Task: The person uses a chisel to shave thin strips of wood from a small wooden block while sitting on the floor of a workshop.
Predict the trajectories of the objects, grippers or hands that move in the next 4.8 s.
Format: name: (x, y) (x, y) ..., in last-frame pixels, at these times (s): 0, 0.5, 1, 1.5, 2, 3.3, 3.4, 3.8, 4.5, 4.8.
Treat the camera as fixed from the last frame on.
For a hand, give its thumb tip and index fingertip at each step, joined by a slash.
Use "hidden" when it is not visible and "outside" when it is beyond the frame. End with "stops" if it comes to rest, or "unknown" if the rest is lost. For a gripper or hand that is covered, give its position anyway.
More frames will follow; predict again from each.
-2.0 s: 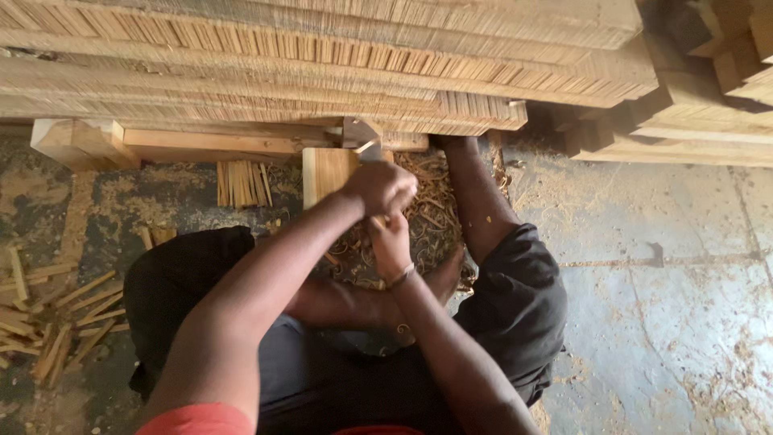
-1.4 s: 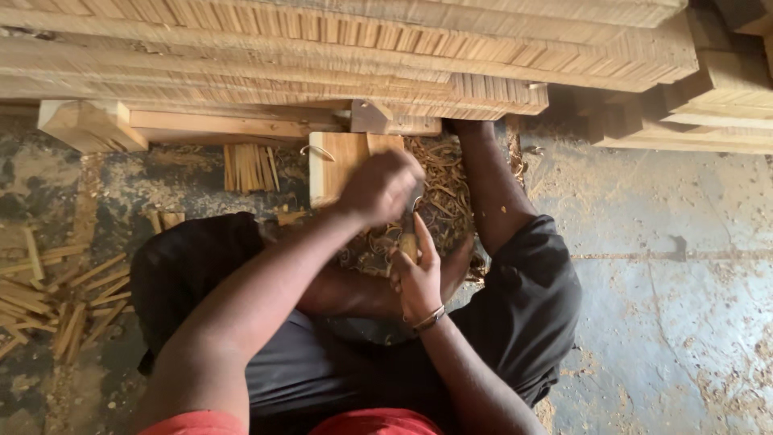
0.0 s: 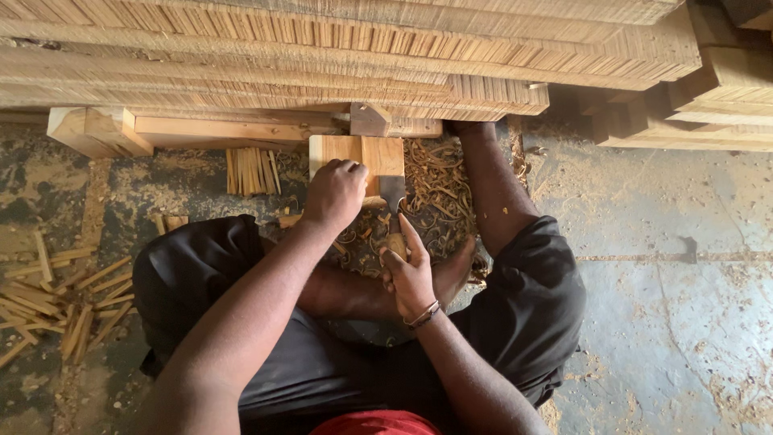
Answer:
wide-blade chisel with wooden handle: (394, 219) (391, 230) (373, 230) (372, 191) (381, 220) (378, 180) (412, 175) (448, 178) (536, 194) (531, 190)
thin wooden stick: (361, 153) (362, 152) (362, 152) (362, 152) (362, 152) (362, 152) (362, 152) (394, 173) (442, 205) (457, 215)
left hand: (359, 180)/(357, 176) (392, 206)/(407, 193) (408, 234)/(401, 238) (407, 191)/(396, 196) (423, 228)/(407, 233) (373, 138)/(376, 143) (338, 116)/(343, 117) (376, 161)/(369, 143) (436, 216)/(436, 217) (446, 213)/(445, 210)
right hand: (381, 252)/(401, 216) (379, 262)/(392, 224) (369, 265)/(371, 257) (368, 220)/(371, 220) (376, 256)/(380, 245) (373, 208)/(388, 172) (391, 211)/(418, 168) (421, 206)/(453, 174) (510, 208)/(541, 188) (506, 207)/(533, 186)

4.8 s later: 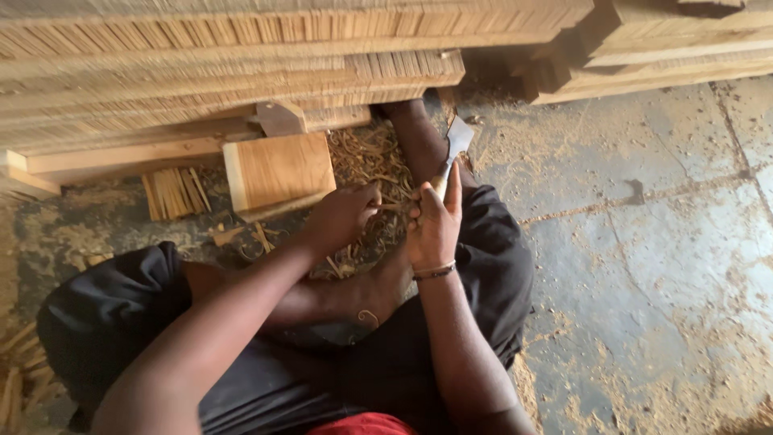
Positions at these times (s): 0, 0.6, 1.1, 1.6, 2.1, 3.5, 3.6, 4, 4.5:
wide-blade chisel with wooden handle: (448, 166) (329, 189) (318, 203) (318, 206) (322, 213) (308, 173) (335, 164) (324, 184) (321, 192)
thin wooden stick: (384, 205) (280, 172) (272, 172) (276, 168) (272, 159) hidden hidden (270, 155) (265, 156)
left hand: (374, 206)/(373, 203) (286, 188)/(276, 186) (270, 197)/(274, 189) (272, 194)/(274, 191) (299, 188)/(292, 173) (313, 151)/(314, 161) (274, 146)/(280, 150) (292, 185)/(290, 176) (276, 180)/(277, 171)
right hand: (426, 188)/(452, 161) (323, 229)/(340, 187) (314, 238)/(326, 201) (314, 241)/(326, 202) (317, 249)/(331, 209) (301, 204)/(305, 179) (320, 202)/(341, 162) (315, 220)/(334, 178) (312, 226)/(329, 186)

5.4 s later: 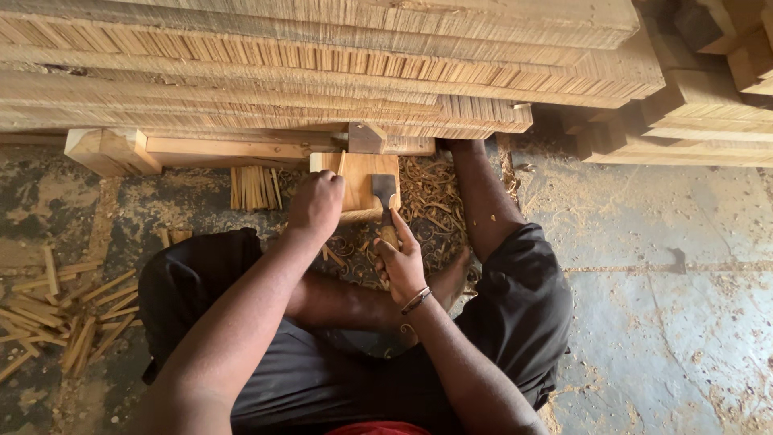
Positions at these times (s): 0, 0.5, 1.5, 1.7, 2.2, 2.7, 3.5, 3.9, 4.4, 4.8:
wide-blade chisel with wooden handle: (386, 215) (387, 218) (374, 227) (374, 208) (369, 186) (401, 200) (398, 209) stops
thin wooden stick: (341, 167) (358, 170) (360, 162) (360, 162) (357, 160) (354, 159) (372, 165) (348, 165) (366, 163) (370, 160)
left hand: (331, 185)/(328, 190) (359, 194)/(356, 189) (411, 224)/(402, 229) (407, 207)/(400, 212) (400, 171)/(391, 182) (356, 178)/(359, 166) (368, 187)/(368, 171) (342, 163)/(347, 165) (362, 154)/(367, 156) (352, 157)/(359, 154)
right hand: (376, 243)/(394, 208) (377, 245)/(394, 211) (371, 257)/(371, 248) (368, 242)/(368, 234) (355, 214)/(362, 201) (393, 230)/(410, 193) (388, 235)/(403, 203) stops

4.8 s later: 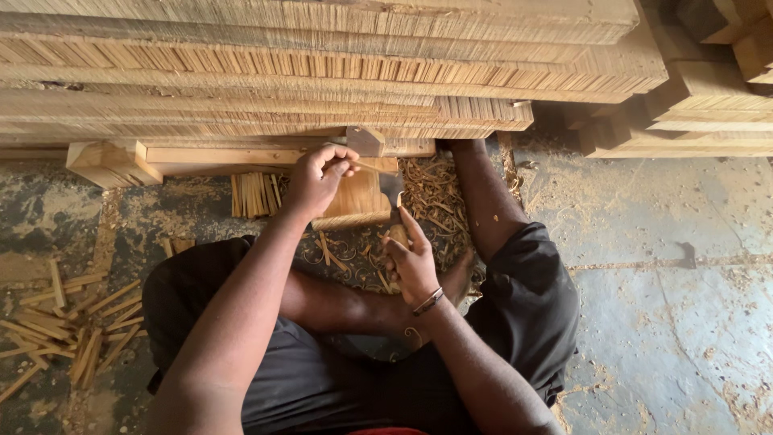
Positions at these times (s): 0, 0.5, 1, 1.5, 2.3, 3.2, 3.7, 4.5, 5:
wide-blade chisel with wooden handle: (395, 214) (400, 213) (394, 218) (390, 228) (371, 219) (377, 215) (428, 207) (414, 191) (451, 184)
thin wooden stick: (367, 167) (357, 191) (366, 175) (365, 164) (365, 164) (365, 164) (382, 170) (406, 179) (418, 175)
left hand: (349, 164)/(356, 162) (352, 172)/(356, 177) (371, 197)/(364, 179) (388, 197)/(389, 199) (401, 218)/(394, 221) (407, 219)/(396, 223) (351, 152)/(353, 150) (406, 167)/(410, 163) (418, 185)/(418, 186)
right hand: (386, 243)/(403, 209) (389, 240)/(405, 207) (386, 243)/(401, 209) (379, 258)/(396, 223) (367, 250)/(368, 238) (372, 248)/(374, 238) (410, 227)/(434, 202) (414, 224)/(415, 185) (440, 207)/(451, 174)

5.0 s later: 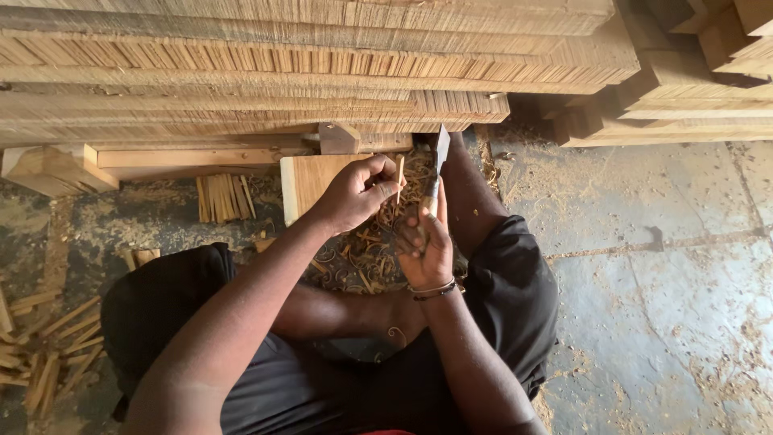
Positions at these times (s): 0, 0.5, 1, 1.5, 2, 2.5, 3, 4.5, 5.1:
wide-blade chisel with wooden handle: (434, 186) (378, 224) (408, 206) (378, 207) (380, 208) (383, 209) (380, 214) (353, 229) (356, 206)
thin wooden stick: (400, 178) (409, 167) (401, 174) (335, 174) (328, 174) (321, 175) (341, 175) (339, 167) (339, 167)
left hand: (400, 188)/(400, 189) (404, 185)/(403, 162) (398, 186)/(395, 170) (331, 186)/(326, 187) (295, 172)/(295, 171) (310, 193)/(309, 188) (334, 182)/(326, 166) (387, 220)/(380, 222) (393, 187)/(383, 194)
right hand: (424, 212)/(434, 175) (366, 236)/(378, 201) (395, 229)/(412, 203) (371, 231)/(384, 205) (375, 232)/(388, 206) (376, 232)/(389, 207) (374, 235)/(386, 210) (349, 262)/(349, 245) (346, 230)/(350, 216)

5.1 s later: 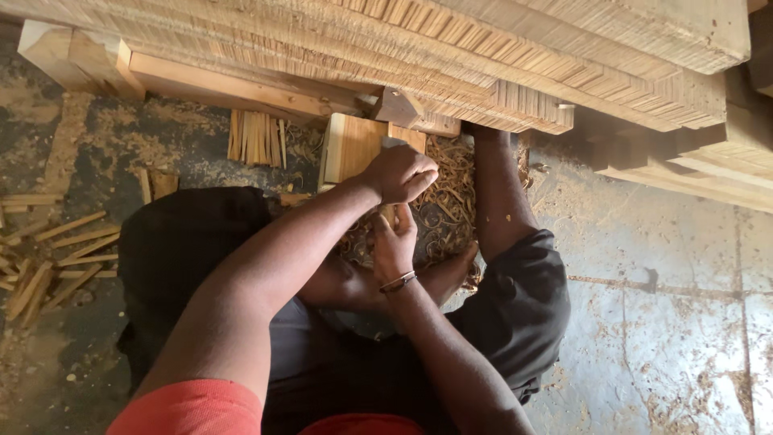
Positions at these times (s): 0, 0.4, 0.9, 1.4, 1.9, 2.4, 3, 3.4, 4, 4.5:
wide-blade chisel with wooden handle: (390, 187) (390, 175) (463, 175) (463, 169) (418, 179) (394, 180) (389, 174) (386, 170) (400, 191) (401, 185)
thin wooden stick: (390, 130) (390, 130) (390, 130) (390, 130) (398, 138) (341, 110) hidden hidden hidden hidden
left hand: (434, 178)/(419, 181) (433, 159)/(424, 163) (377, 90)/(375, 97) (362, 184)/(339, 159) (387, 138)/(385, 128) (317, 116)/(318, 121) (256, 117)/(238, 119) (512, 362)/(516, 340) outside outside
right hand: (375, 211)/(381, 197) (375, 202)/(380, 188) (433, 204)/(464, 171) (441, 194)/(465, 166) (401, 203)/(423, 175) (382, 206)/(405, 172) (376, 200)/(401, 165) (377, 199)/(408, 157) (387, 216)/(416, 177) (389, 210)/(412, 177)

